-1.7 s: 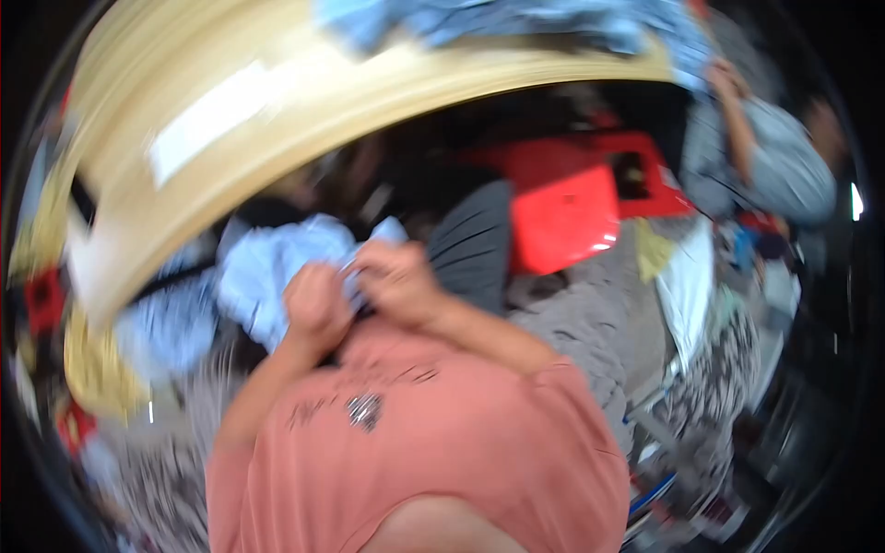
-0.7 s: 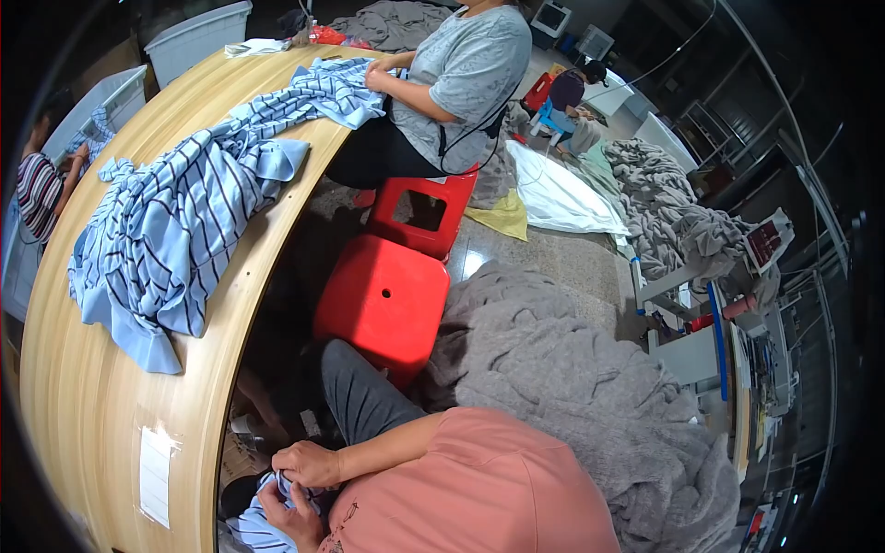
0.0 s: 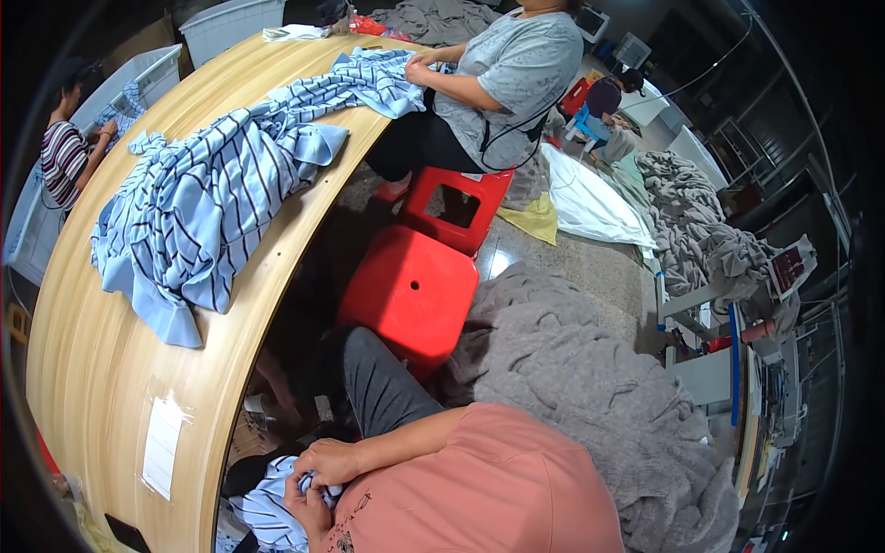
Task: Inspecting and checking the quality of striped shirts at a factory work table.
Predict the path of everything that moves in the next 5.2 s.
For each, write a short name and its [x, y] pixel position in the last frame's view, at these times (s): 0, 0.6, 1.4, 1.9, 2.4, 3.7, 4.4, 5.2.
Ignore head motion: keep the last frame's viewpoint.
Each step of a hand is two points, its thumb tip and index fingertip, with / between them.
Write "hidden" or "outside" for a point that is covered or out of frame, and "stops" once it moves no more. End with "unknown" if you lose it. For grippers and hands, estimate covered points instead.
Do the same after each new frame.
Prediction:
light blue striped shirt: [274, 505] [286, 503] [283, 505] outside outside hidden hidden hidden
light blue striped shirt: hidden hidden hidden hidden hidden [91, 202] [235, 512] outside
left hand: [314, 486]/[308, 472] [267, 531]/[255, 509] [272, 545]/[261, 538] unknown
right hand: [317, 485]/[312, 476] [328, 485]/[321, 482] [339, 474]/[332, 470] [336, 476]/[329, 473] [337, 477]/[331, 475] [345, 460]/[345, 455] [308, 452]/[290, 424] [275, 403]/[254, 422]

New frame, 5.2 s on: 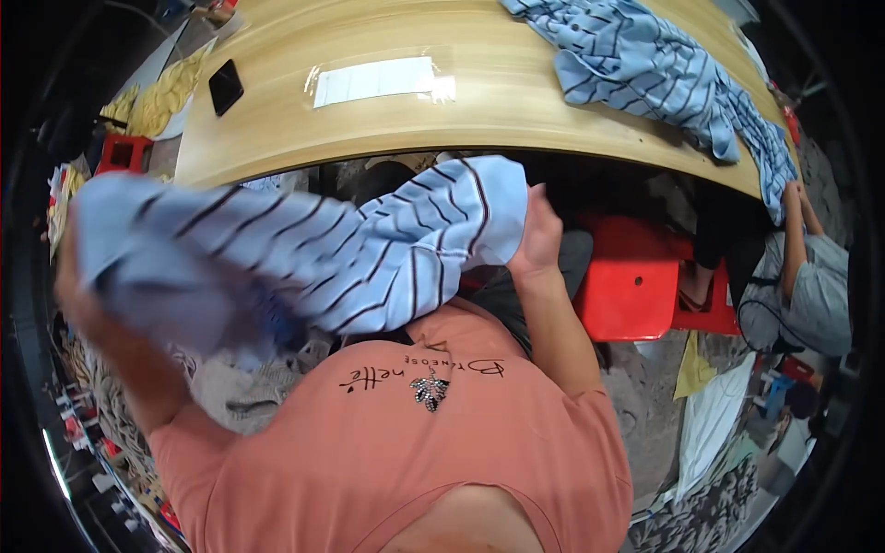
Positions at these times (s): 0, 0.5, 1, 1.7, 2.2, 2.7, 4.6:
light blue striped shirt: [318, 256] [436, 215] [401, 192] [373, 223] [367, 239] [375, 248] [432, 172]
left hand: [89, 208]/[107, 180] [424, 139]/[435, 154] [473, 297]/[474, 278] [374, 218]/[374, 183] [335, 252]/[323, 221] [362, 216]/[352, 195] [412, 189]/[403, 151]
right hand: [539, 187]/[491, 169] [428, 249]/[440, 193] [480, 180]/[479, 167] [370, 332]/[378, 323] [374, 314]/[388, 315] [438, 255]/[437, 233] [470, 165]/[490, 139]

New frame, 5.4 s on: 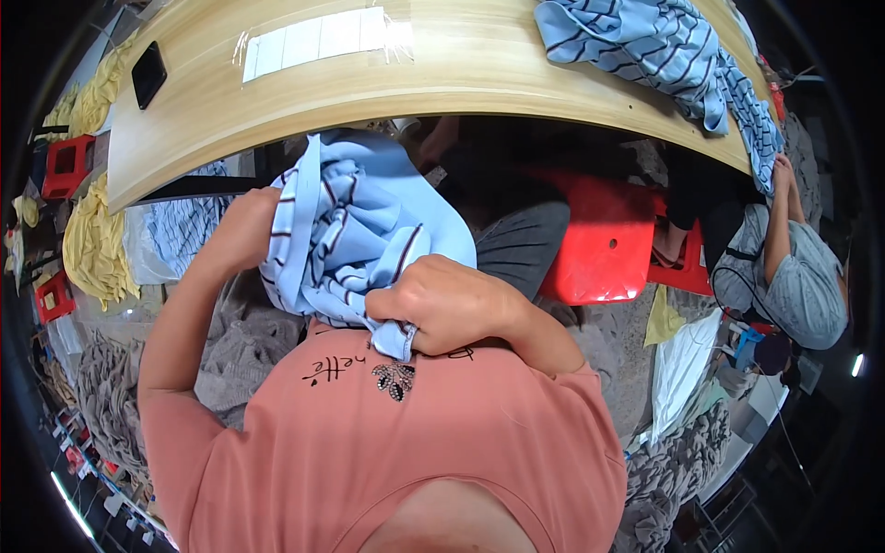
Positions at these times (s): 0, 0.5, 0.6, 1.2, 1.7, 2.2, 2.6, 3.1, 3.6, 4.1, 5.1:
light blue striped shirt: [362, 232] [362, 241] [372, 245] [440, 147] [398, 233] [457, 200] [332, 125] [187, 410] [378, 245] [366, 222] [360, 218]
left hand: [284, 220]/[291, 207] [322, 185]/[309, 179] [337, 174]/[323, 160] [233, 130]/[215, 126] [270, 172]/[273, 168] [268, 164]/[256, 144] [96, 137]/[103, 112] [208, 207]/[188, 154] [406, 234]/[405, 206] [359, 260]/[354, 259] [371, 264]/[368, 257]
right hand: [407, 331]/[394, 320] [430, 337]/[418, 322] [448, 328]/[442, 316] [579, 276]/[601, 256] [562, 262]/[567, 252] [555, 273]/[563, 261] [524, 254]/[523, 241] [371, 410]/[371, 394] [476, 297]/[477, 284] [419, 253]/[417, 243] [409, 271]/[399, 260]

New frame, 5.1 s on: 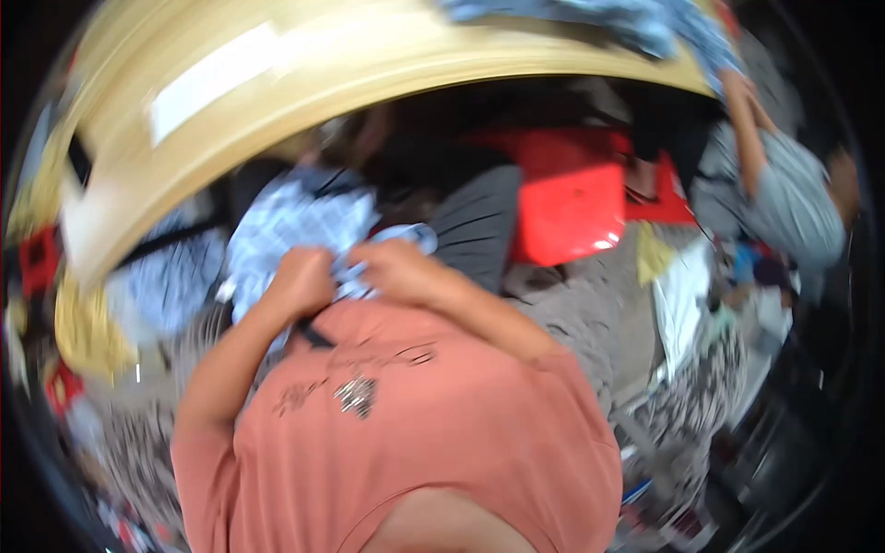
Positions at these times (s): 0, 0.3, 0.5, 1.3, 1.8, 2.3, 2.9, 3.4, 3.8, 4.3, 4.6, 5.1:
light blue striped shirt: [304, 235] [318, 216] [309, 209] [333, 210] [290, 229] [289, 227] [291, 230] [289, 232] [290, 227] [289, 228] [290, 225] [294, 223]
left hand: [327, 276]/[323, 270] [309, 233]/[302, 244] [316, 231]/[316, 235] [319, 205]/[319, 209] [332, 236]/[332, 244] [336, 230]/[338, 234] [343, 241]/[343, 241] [339, 235]/[342, 242] [335, 247]/[335, 253] [325, 257]/[325, 260] [322, 251]/[321, 255] [315, 251]/[314, 252]
right hand: [363, 275]/[350, 267] [329, 298]/[331, 274] [336, 275]/[333, 263] [327, 260]/[329, 254] [363, 262]/[354, 255] [363, 268]/[351, 258] [364, 270]/[346, 257] [357, 268]/[343, 258] [362, 267]/[349, 257] [354, 266]/[328, 258] [356, 263]/[333, 252] [356, 245]/[337, 233]

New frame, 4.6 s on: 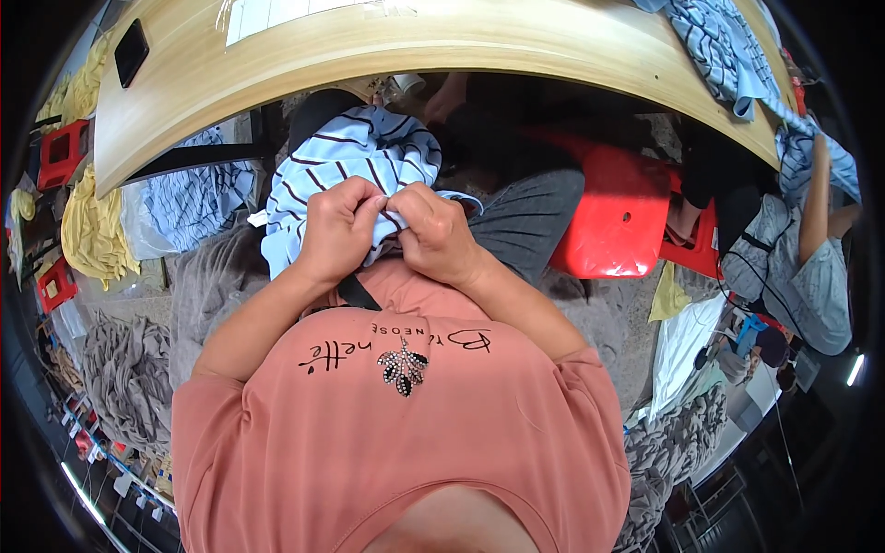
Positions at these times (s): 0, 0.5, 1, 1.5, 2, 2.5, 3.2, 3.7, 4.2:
light blue striped shirt: [353, 166] [358, 165] [380, 168] [385, 174] [387, 167] [390, 175] [388, 179] [392, 175] [381, 173]
left hand: [380, 202]/[377, 206] [375, 200]/[374, 201] [379, 227]/[398, 209] [396, 199]/[401, 201] [410, 198]/[406, 210] [396, 204]/[403, 196] [400, 229]/[401, 228] [400, 236]/[403, 231] [390, 225]/[393, 226]
right hand: [412, 223]/[394, 206] [416, 205]/[400, 188] [430, 233]/[427, 211] [436, 235]/[428, 222] [443, 216]/[437, 202] [430, 247]/[425, 234] [419, 265]/[418, 245] [422, 261]/[419, 244] [420, 238]/[410, 230]

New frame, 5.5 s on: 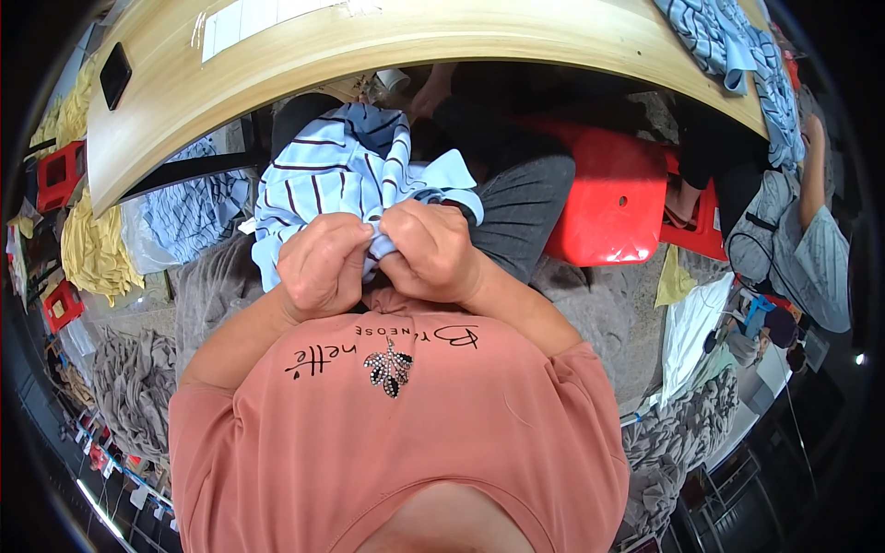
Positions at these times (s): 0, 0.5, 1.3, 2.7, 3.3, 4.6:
left hand: [362, 232]/[364, 224] [360, 246]/[363, 238] [312, 253]/[311, 241] [375, 243]/[376, 236] [367, 231]/[375, 229] [373, 243]/[374, 239]
right hand: [392, 237]/[387, 225] [389, 231]/[380, 216] [412, 224]/[389, 205] [389, 285]/[391, 257] [388, 289]/[392, 251] [389, 255]/[393, 239]

